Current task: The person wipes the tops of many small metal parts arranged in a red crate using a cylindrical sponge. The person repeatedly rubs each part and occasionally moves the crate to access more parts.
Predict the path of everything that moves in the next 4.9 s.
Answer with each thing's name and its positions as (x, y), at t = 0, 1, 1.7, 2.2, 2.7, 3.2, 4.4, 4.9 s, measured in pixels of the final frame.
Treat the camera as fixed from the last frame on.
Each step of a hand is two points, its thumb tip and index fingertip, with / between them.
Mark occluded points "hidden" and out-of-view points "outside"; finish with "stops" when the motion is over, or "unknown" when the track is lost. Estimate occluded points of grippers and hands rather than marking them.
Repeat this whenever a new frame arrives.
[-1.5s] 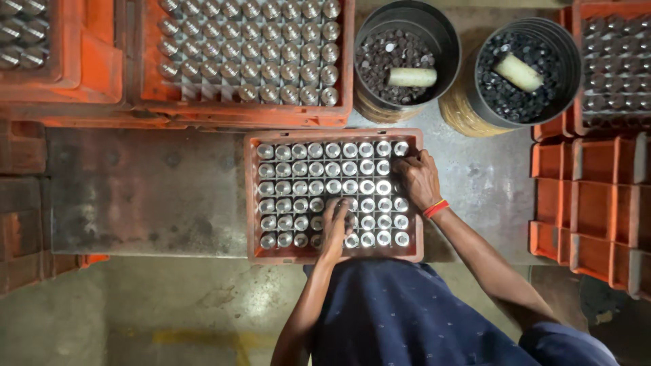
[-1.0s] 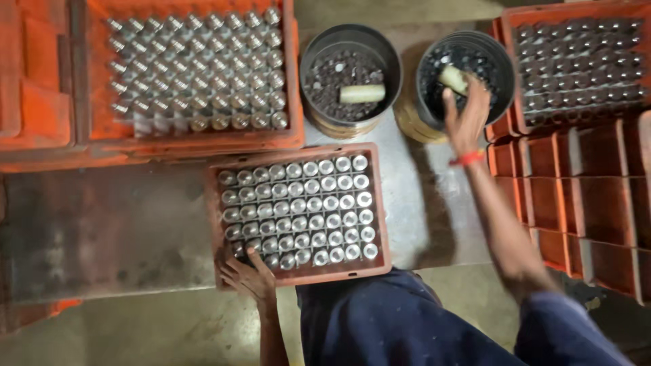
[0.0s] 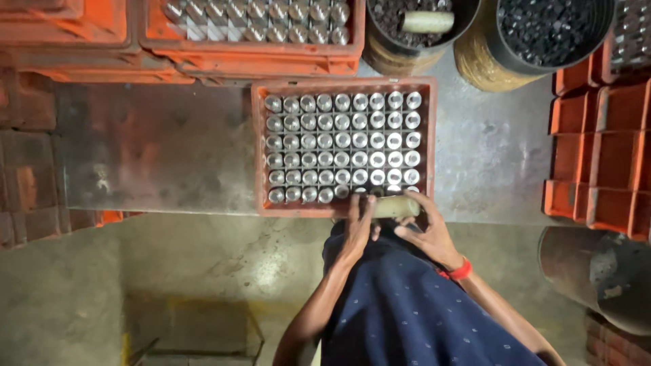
pale cylindrical sponge: (392, 207) (425, 177) (420, 154) (426, 129) (425, 110) (431, 88) (393, 116) (393, 138)
left hand: (372, 200)/(373, 198) (271, 175)/(245, 173) (270, 177)/(247, 175) (272, 178)/(252, 178) (270, 178)/(247, 178) (270, 178)/(249, 177) (274, 177)/(251, 175) (275, 177)/(254, 173)
right hand: (398, 232)/(406, 196) (413, 187)/(422, 177) (410, 158)/(419, 141) (413, 133)/(425, 115) (413, 113)/(426, 94) (416, 91)/(430, 72) (384, 117)/(394, 94) (384, 143)/(393, 122)

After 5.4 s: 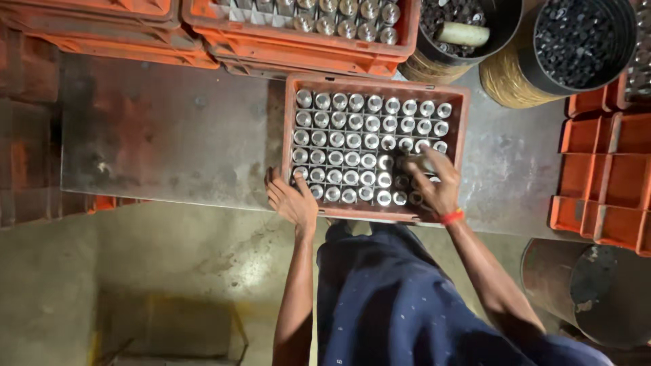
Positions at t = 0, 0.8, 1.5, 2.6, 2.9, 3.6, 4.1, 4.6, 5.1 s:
pale cylindrical sponge: (420, 164) (404, 195) (378, 176) (383, 139) (386, 129) (388, 106) (389, 93) (331, 90) (352, 115)
left hand: (298, 172)/(275, 167) (299, 171)/(277, 165) (274, 166)/(263, 166) (268, 170)/(258, 172) (269, 171)/(261, 171) (282, 172)/(273, 170) (280, 172)/(272, 169) (288, 170)/(280, 167) (293, 171)/(285, 164)
right hand: (414, 169)/(427, 149) (396, 203)/(408, 189) (370, 180)/(377, 164) (368, 149)/(375, 130) (373, 139)/(382, 119) (378, 113)/(391, 93) (378, 96)/(394, 74) (320, 99)/(324, 72) (346, 121)/(355, 97)

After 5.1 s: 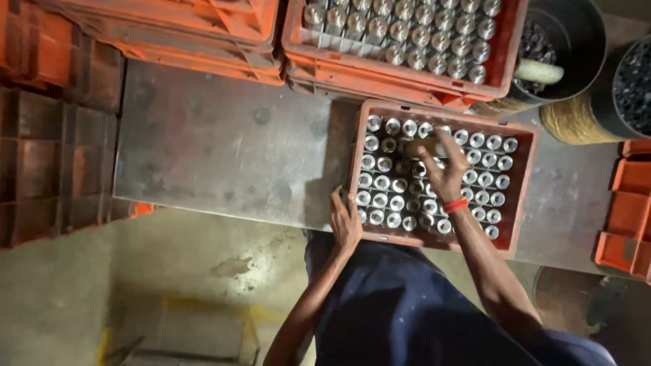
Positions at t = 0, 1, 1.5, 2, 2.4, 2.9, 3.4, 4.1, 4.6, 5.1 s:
pale cylindrical sponge: (425, 147) (411, 191) (410, 207) (410, 222) (392, 197) (407, 158) (397, 131) (411, 118) (424, 199) (559, 172)
left hand: (351, 194)/(340, 185) (350, 194)/(340, 186) (347, 194)/(340, 188) (335, 192)/(334, 187) (338, 192)/(338, 189) (347, 195)/(346, 190) (352, 195)/(347, 188) (345, 193)/(342, 188) (325, 193)/(318, 188) (309, 193)/(303, 190)
right hand: (417, 152)/(431, 131) (403, 199)/(415, 178) (403, 217)/(414, 200) (401, 231)/(412, 215) (380, 207)/(395, 191) (389, 167)/(405, 150) (385, 135)/(396, 115) (401, 119)/(418, 98) (414, 209)/(418, 189) (567, 170)/(600, 152)

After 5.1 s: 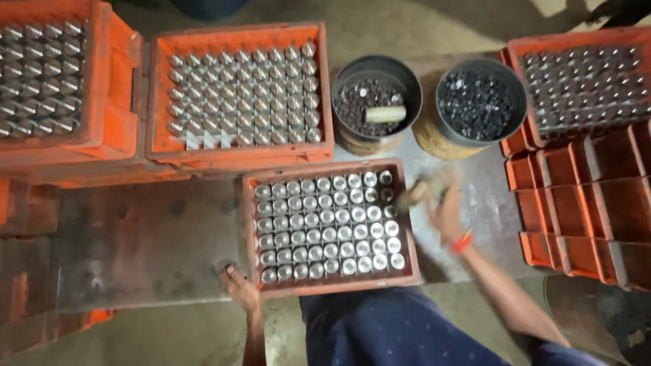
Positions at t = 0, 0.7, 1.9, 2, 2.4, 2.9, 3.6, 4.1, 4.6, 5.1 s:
pale cylindrical sponge: (425, 190) (470, 114) stops
small metal cylinder: (280, 206) hidden hidden hidden (305, 208) (283, 204) stops
small metal cylinder: hidden hidden hidden hidden hidden (273, 221) (266, 235) (268, 221) stops
small metal cylinder: hidden hidden hidden hidden hidden (281, 219) (307, 229) (286, 220) stops
small metal cylinder: hidden hidden hidden hidden hidden hidden hidden (270, 239) (270, 256) (267, 240)
small metal cylinder: hidden hidden hidden hidden hidden hidden (287, 238) (289, 236) (315, 246) (288, 238)
left hand: (228, 265)/(230, 263) (264, 215)/(254, 205) (275, 211)/(270, 197) (279, 208)/(267, 194) (250, 207)/(261, 200) (275, 226)/(273, 213) (271, 229)/(260, 215) (279, 241)/(268, 230) (278, 241)/(269, 231) (285, 259)/(273, 248)
right hand: (426, 188)/(441, 166) (317, 199)/(316, 185) (281, 208)/(280, 192) (275, 210)/(277, 197) (315, 186)/(306, 189) (286, 224)/(283, 210) (297, 226)/(299, 215) (289, 247)/(285, 234) (305, 234)/(313, 223) (292, 263)/(286, 251)

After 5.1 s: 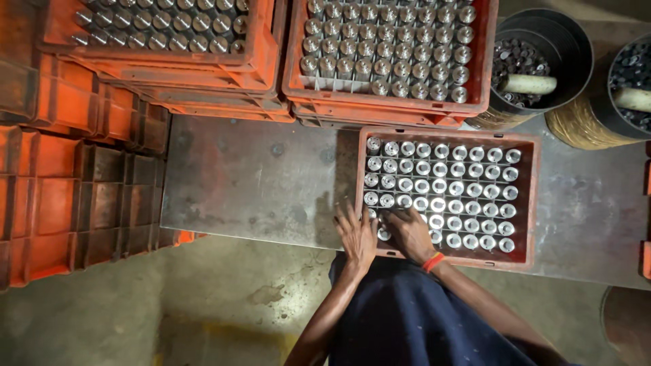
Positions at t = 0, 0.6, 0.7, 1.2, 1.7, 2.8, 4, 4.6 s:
small metal cylinder: (386, 217) (402, 225) (389, 223) (385, 218) stops
small metal cylinder: (384, 234) (384, 234) (385, 234) (392, 236) (398, 238) hidden hidden hidden
small metal cylinder: hidden hidden (424, 151) (424, 151) (424, 151) (463, 157) (424, 150) (424, 150)
left hand: (374, 221)/(364, 208) (376, 220)/(369, 212) (378, 232)/(370, 214) (370, 235)/(370, 233) (379, 242)/(374, 228) (404, 136)/(397, 133) (418, 161)/(404, 154) (402, 183)/(405, 168)
right hand: (387, 226)/(383, 213) (394, 225)/(400, 216) (390, 236)/(394, 217) (386, 242)/(384, 234) (395, 245)/(397, 227) (461, 137)/(452, 140) (415, 166)/(421, 161) (425, 183)/(432, 166)

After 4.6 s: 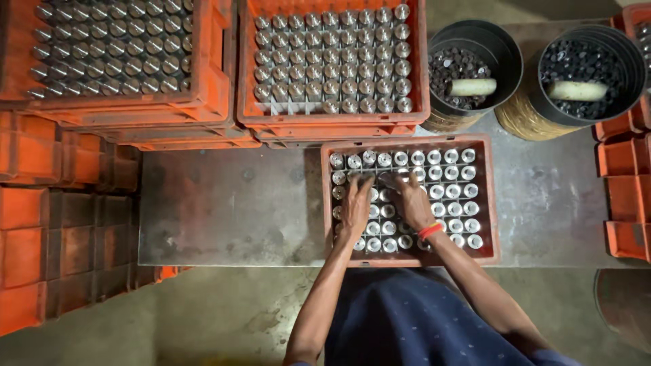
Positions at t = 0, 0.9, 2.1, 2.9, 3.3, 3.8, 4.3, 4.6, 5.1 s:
small metal cylinder: hidden hidden (390, 246) (390, 246) (389, 247) (423, 241) (390, 246) (390, 246) hidden
small metal cylinder: hidden hidden hidden hidden (401, 159) (401, 159) (401, 159) (396, 170) (390, 188)
left hand: (370, 192)/(371, 178) (376, 206)/(370, 190) (377, 231)/(369, 225) (373, 246)/(374, 232) (379, 246)/(371, 240) (374, 239)/(366, 232) (389, 204)/(386, 197) (410, 154)/(395, 142) (382, 174)/(394, 179)
right hand: (389, 190)/(394, 173) (391, 208)/(394, 191) (391, 236)/(391, 220) (401, 246)/(399, 228) (386, 253)/(388, 244) (416, 238)/(417, 232) (418, 200)/(420, 196) (409, 157)/(415, 150) (436, 152)/(438, 138)

